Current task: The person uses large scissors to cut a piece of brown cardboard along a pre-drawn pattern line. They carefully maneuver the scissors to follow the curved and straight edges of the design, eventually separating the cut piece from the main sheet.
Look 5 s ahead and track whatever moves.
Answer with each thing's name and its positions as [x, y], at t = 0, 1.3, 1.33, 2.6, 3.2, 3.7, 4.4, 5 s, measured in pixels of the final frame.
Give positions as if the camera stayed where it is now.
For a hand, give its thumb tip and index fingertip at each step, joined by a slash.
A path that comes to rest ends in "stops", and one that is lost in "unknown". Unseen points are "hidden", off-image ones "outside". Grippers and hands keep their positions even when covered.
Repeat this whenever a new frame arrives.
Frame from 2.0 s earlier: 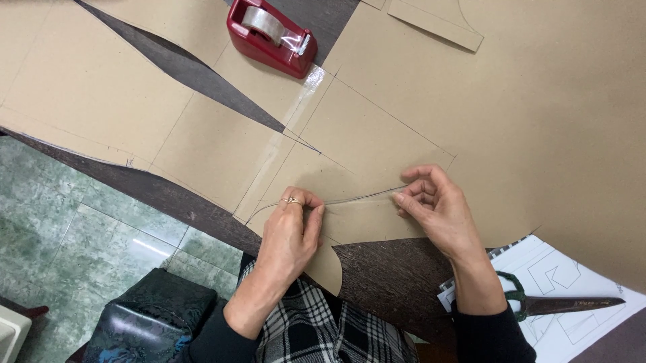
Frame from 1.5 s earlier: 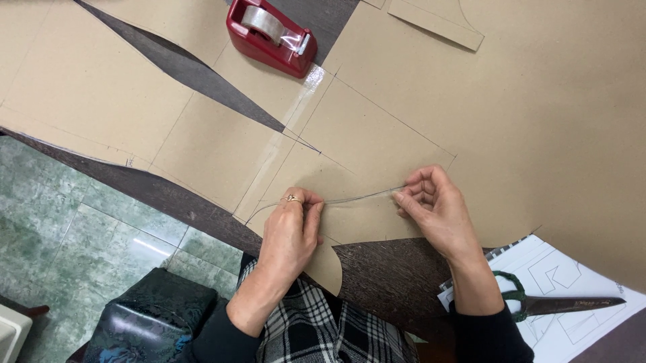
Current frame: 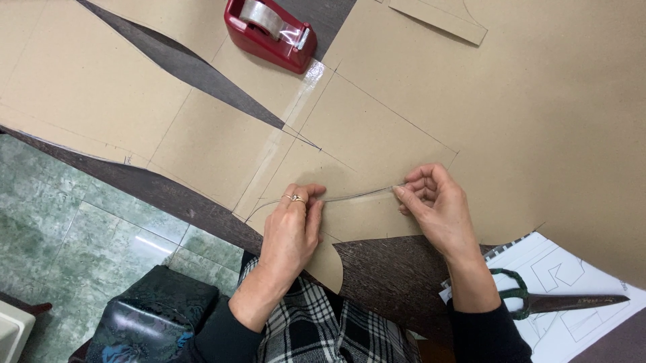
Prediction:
left hand: [318, 203]/[322, 190] [323, 205]/[325, 189] [323, 205]/[325, 189] [324, 204]/[326, 190] [325, 204]/[327, 190] [325, 203]/[328, 190] [349, 207]/[385, 185] [300, 226]/[322, 193]
right hand: [396, 189]/[408, 178] [397, 186]/[411, 178] [397, 186]/[411, 179] [399, 186]/[413, 180] [398, 187]/[411, 182] [398, 183]/[413, 179] [411, 198]/[413, 176] [394, 209]/[405, 175]

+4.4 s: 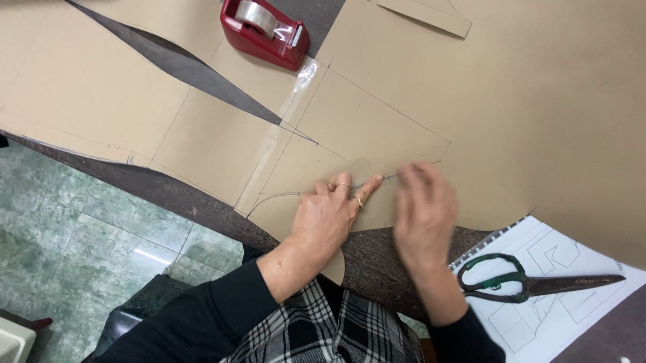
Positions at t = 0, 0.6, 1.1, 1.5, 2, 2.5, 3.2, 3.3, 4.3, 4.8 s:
large green-handled scissors: [535, 286] [535, 286] [535, 286] [535, 286] [530, 285] [532, 299] [239, 294] [224, 288] [201, 326] [300, 298]
strip of clear tape: [361, 187] [341, 187] stops
left hand: [343, 201]/[377, 178] [296, 221]/[316, 189] [293, 216]/[316, 181] [263, 180]/[288, 161] [253, 161]/[277, 152] [256, 159]/[277, 152] [189, 205]/[257, 175] [198, 201]/[259, 178] [185, 196]/[240, 182] [186, 180]/[234, 167]
right hand: [402, 188]/[403, 167] [387, 200]/[395, 167] [361, 213]/[372, 175] [473, 236]/[491, 222] [487, 280]/[528, 292] [495, 303]/[535, 315] [223, 288]/[217, 290] [213, 288]/[203, 284] [178, 337]/[177, 335] [293, 314]/[290, 322]

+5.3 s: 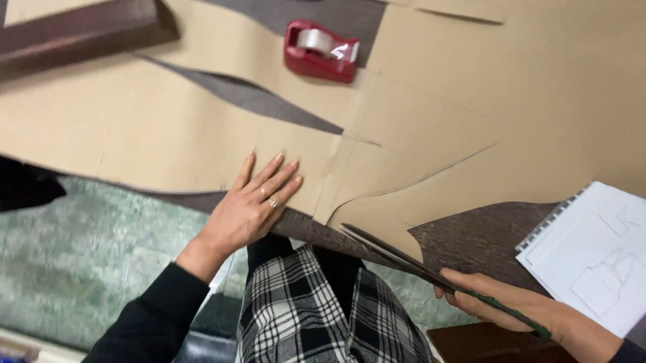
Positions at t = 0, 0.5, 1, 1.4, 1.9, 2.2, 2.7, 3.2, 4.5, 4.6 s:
large green-handled scissors: [436, 279] [418, 264] [413, 260] [411, 260] [411, 260] [412, 258] [409, 259] [406, 257] [429, 270] [405, 273]
small cardboard sliver: hidden hidden hidden hidden hidden hidden hidden [319, 214] [288, 209] [288, 212]
left hand: [285, 205]/[302, 179] [293, 199]/[306, 179] [296, 198]/[309, 177] [295, 198]/[308, 176] [296, 197]/[308, 176] [296, 198]/[309, 174] [298, 197]/[310, 174] [297, 197]/[310, 174] [277, 232]/[288, 209] [276, 231]/[288, 213]
right hand: [467, 299]/[440, 270] [442, 284]/[419, 252] [424, 276]/[410, 267] [416, 274]/[406, 274] [414, 274]/[408, 271] [421, 273]/[410, 245] [410, 272]/[417, 283] [405, 269]/[411, 278] [419, 278]/[390, 279] [397, 282]/[372, 277]

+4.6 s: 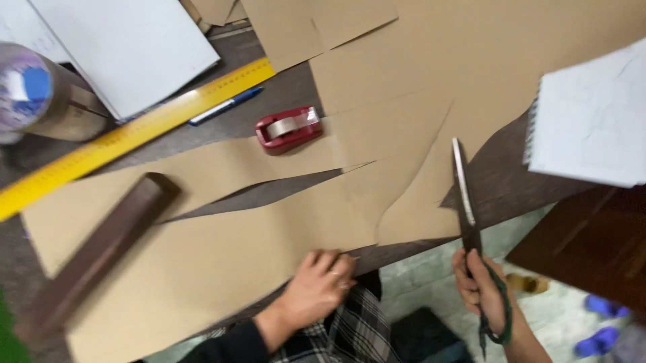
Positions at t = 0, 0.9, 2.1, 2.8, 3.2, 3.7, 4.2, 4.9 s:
large green-handled scissors: [471, 237] [436, 277] [379, 300] [368, 304] [360, 294] [361, 260] [367, 248] [374, 241]
small cardboard sliver: [354, 259] hidden [220, 39] stops
left hand: [356, 281]/[354, 260] [294, 179]/[304, 173] [332, 264]/[366, 239] [327, 267]/[353, 246] [325, 264]/[355, 244] [327, 279]/[355, 251] [376, 176]/[408, 158] [401, 157]/[426, 153]
right hand: [472, 250]/[451, 262] [432, 291]/[410, 303] [379, 311]/[354, 311] [376, 315]/[342, 308] [366, 309]/[330, 300] [365, 264]/[345, 250] [362, 249]/[339, 272] [367, 248]/[342, 266]

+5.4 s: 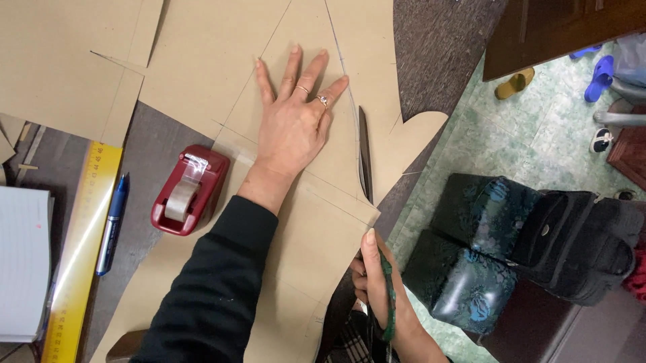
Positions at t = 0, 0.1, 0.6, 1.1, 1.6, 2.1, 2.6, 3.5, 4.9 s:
large green-handled scissors: [370, 214] [370, 214] [371, 212] [372, 212] [375, 210] [376, 201] [377, 201] [376, 183] [376, 150]
left hand: [327, 108]/[347, 81] [326, 108]/[346, 83] [325, 107]/[345, 82] [326, 109]/[346, 82] [326, 109]/[346, 82] [325, 107]/[345, 82] [326, 108]/[345, 81] [324, 100]/[334, 69] [321, 98]/[326, 63]
right hand: [366, 230]/[361, 258] [364, 230]/[367, 260] [365, 226]/[366, 256] [362, 226]/[370, 256] [365, 225]/[372, 257] [367, 215]/[377, 245] [371, 217]/[377, 248] [370, 194]/[386, 224] [369, 156]/[369, 190]

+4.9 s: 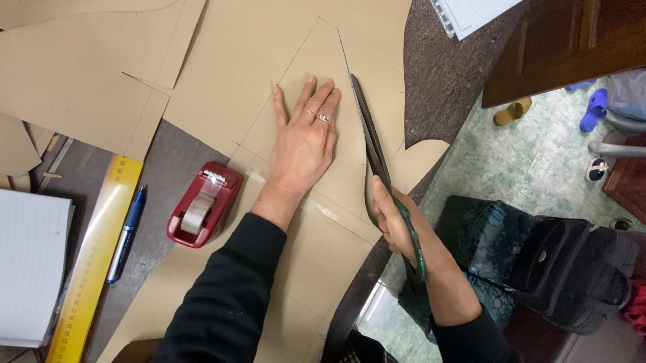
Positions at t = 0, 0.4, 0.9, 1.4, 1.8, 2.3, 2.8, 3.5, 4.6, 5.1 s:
large green-handled scissors: [382, 173] [380, 173] [375, 153] [374, 148] [370, 136] [369, 129] [368, 129] [367, 127] [411, 89] [416, 86]
right hand: [375, 179]/[373, 211] [377, 178]/[372, 211] [367, 154]/[367, 191] [366, 150]/[367, 186] [358, 133]/[362, 169] [355, 127]/[360, 162] [355, 129]/[359, 163] [354, 127]/[358, 163] [425, 85]/[420, 127] [427, 89]/[439, 118]

